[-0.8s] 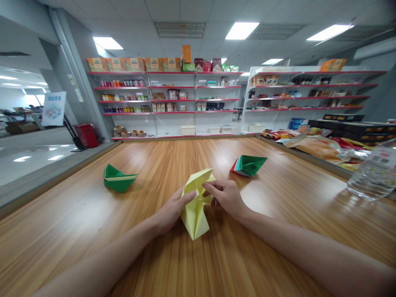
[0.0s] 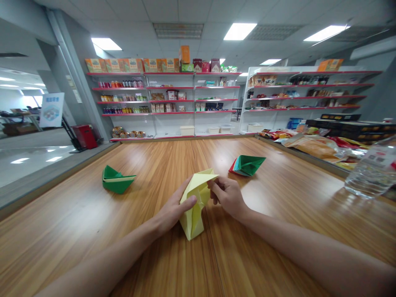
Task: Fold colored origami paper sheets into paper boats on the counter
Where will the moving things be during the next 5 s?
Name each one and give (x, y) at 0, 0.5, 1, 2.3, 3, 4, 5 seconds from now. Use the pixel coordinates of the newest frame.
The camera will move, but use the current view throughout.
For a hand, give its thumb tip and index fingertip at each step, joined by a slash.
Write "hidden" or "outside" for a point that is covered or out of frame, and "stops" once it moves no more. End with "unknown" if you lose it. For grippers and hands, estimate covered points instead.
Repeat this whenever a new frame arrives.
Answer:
yellow origami paper: (196, 204) (195, 197) (193, 193) (193, 194) (193, 193) (198, 195) (190, 192)
left hand: (197, 196)/(198, 178) (200, 197)/(197, 177) (194, 195)/(197, 180) (193, 190)/(197, 184) (197, 192)/(199, 183) (194, 187)/(201, 192) (183, 183)/(185, 181)
right hand: (209, 180)/(210, 190) (213, 182)/(216, 190) (219, 187)/(226, 196) (204, 216)/(191, 208) (207, 189)/(204, 186) (207, 186)/(213, 183) (204, 191)/(211, 179)

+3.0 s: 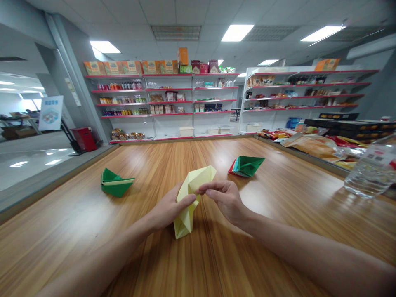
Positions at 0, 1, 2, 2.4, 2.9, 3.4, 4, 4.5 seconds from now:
yellow origami paper: (191, 196) (196, 198) (188, 194) (185, 192) (187, 194) (189, 193) (186, 199) (185, 203)
left hand: (196, 194)/(198, 185) (192, 189)/(200, 194) (181, 186)/(184, 183) (175, 182)/(173, 176) (177, 185)/(169, 175) (178, 185)/(169, 165) (183, 190)/(177, 179) (176, 189)/(173, 170)
right hand: (205, 192)/(202, 189) (206, 189)/(212, 185) (203, 194)/(210, 181) (209, 187)/(215, 174) (208, 179)/(202, 183) (209, 183)/(212, 171) (197, 210)/(186, 192) (189, 254)/(178, 213)

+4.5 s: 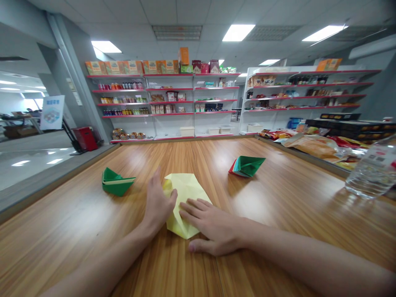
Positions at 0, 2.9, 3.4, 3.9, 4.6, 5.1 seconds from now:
right hand: (189, 252)/(178, 212) (188, 242)/(175, 237) (188, 243)/(175, 237) (192, 251)/(177, 239) (193, 234)/(182, 234) (220, 172)/(214, 184)

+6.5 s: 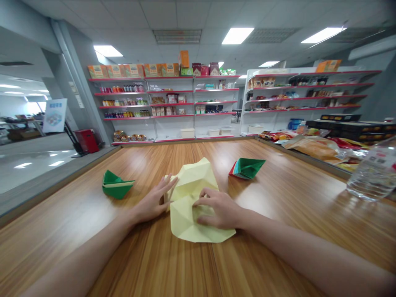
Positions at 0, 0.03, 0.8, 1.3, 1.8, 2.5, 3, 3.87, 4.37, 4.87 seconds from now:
yellow origami paper: (197, 203) (197, 203) (193, 212) (192, 211) (193, 202) (190, 198) (187, 193) (194, 216) (194, 213) (176, 216)
left hand: (174, 203)/(177, 179) (173, 200)/(178, 181) (177, 218)/(180, 188) unknown
right hand: (199, 223)/(193, 205) (199, 224)/(191, 202) (205, 198)/(209, 179) (209, 194)/(212, 173) (211, 190)/(209, 171) (211, 184)/(209, 170) (216, 176)/(214, 177) (204, 201)/(204, 192) (207, 185)/(197, 192) (187, 235)/(177, 208)

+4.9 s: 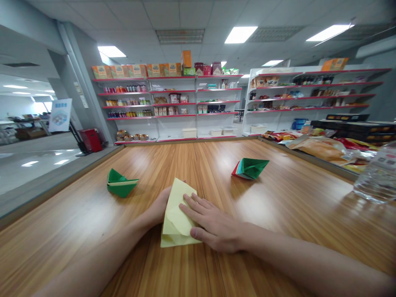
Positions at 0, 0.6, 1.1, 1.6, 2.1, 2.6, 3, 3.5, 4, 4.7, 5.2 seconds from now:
yellow origami paper: (181, 214) (190, 220) (186, 210) (188, 207) (190, 205) (192, 205) (193, 205) (197, 199) (198, 213) (199, 220) (196, 223)
left hand: (186, 198)/(189, 189) (193, 210)/(191, 192) (187, 200)/(174, 187) (187, 208)/(197, 193) (199, 228)/(203, 199) (198, 228)/(201, 199) (199, 227)/(202, 198) (203, 223)/(198, 187) (191, 192)/(202, 196) (196, 198)/(199, 198) (195, 200)/(199, 195)
right hand: (192, 234)/(181, 207) (198, 216)/(190, 203) (195, 236)/(184, 222) (194, 227)/(187, 228) (194, 232)/(186, 200) (202, 204)/(200, 187) (202, 199)/(196, 192) (209, 194)/(198, 180) (199, 221)/(183, 203) (199, 206)/(191, 202) (194, 231)/(185, 195)

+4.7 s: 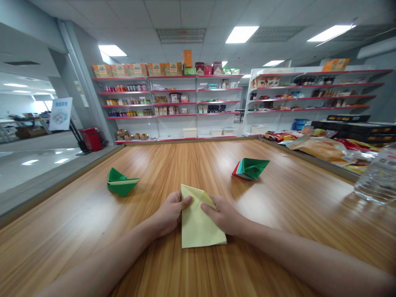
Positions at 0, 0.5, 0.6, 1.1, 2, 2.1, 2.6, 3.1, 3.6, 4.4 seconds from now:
yellow origami paper: (199, 219) (196, 223) (196, 223) (196, 219) (201, 224) (200, 222) (187, 222) (185, 226) (186, 224) (188, 215)
left hand: (196, 198)/(199, 198) (196, 200)/(199, 194) (192, 195)/(199, 193) (190, 191)/(195, 190) (187, 193)/(193, 197) (185, 190)/(190, 197) (185, 193)/(185, 184) (187, 218)/(189, 223) (188, 245)/(184, 233) (186, 213)/(194, 206)
right hand: (200, 206)/(191, 201) (195, 230)/(186, 195) (194, 225)/(185, 196) (195, 213)/(198, 201) (199, 212)/(201, 204) (201, 209)/(205, 204) (202, 203)/(204, 199) (201, 238)/(192, 222) (200, 232)/(195, 229) (201, 210)/(200, 204)

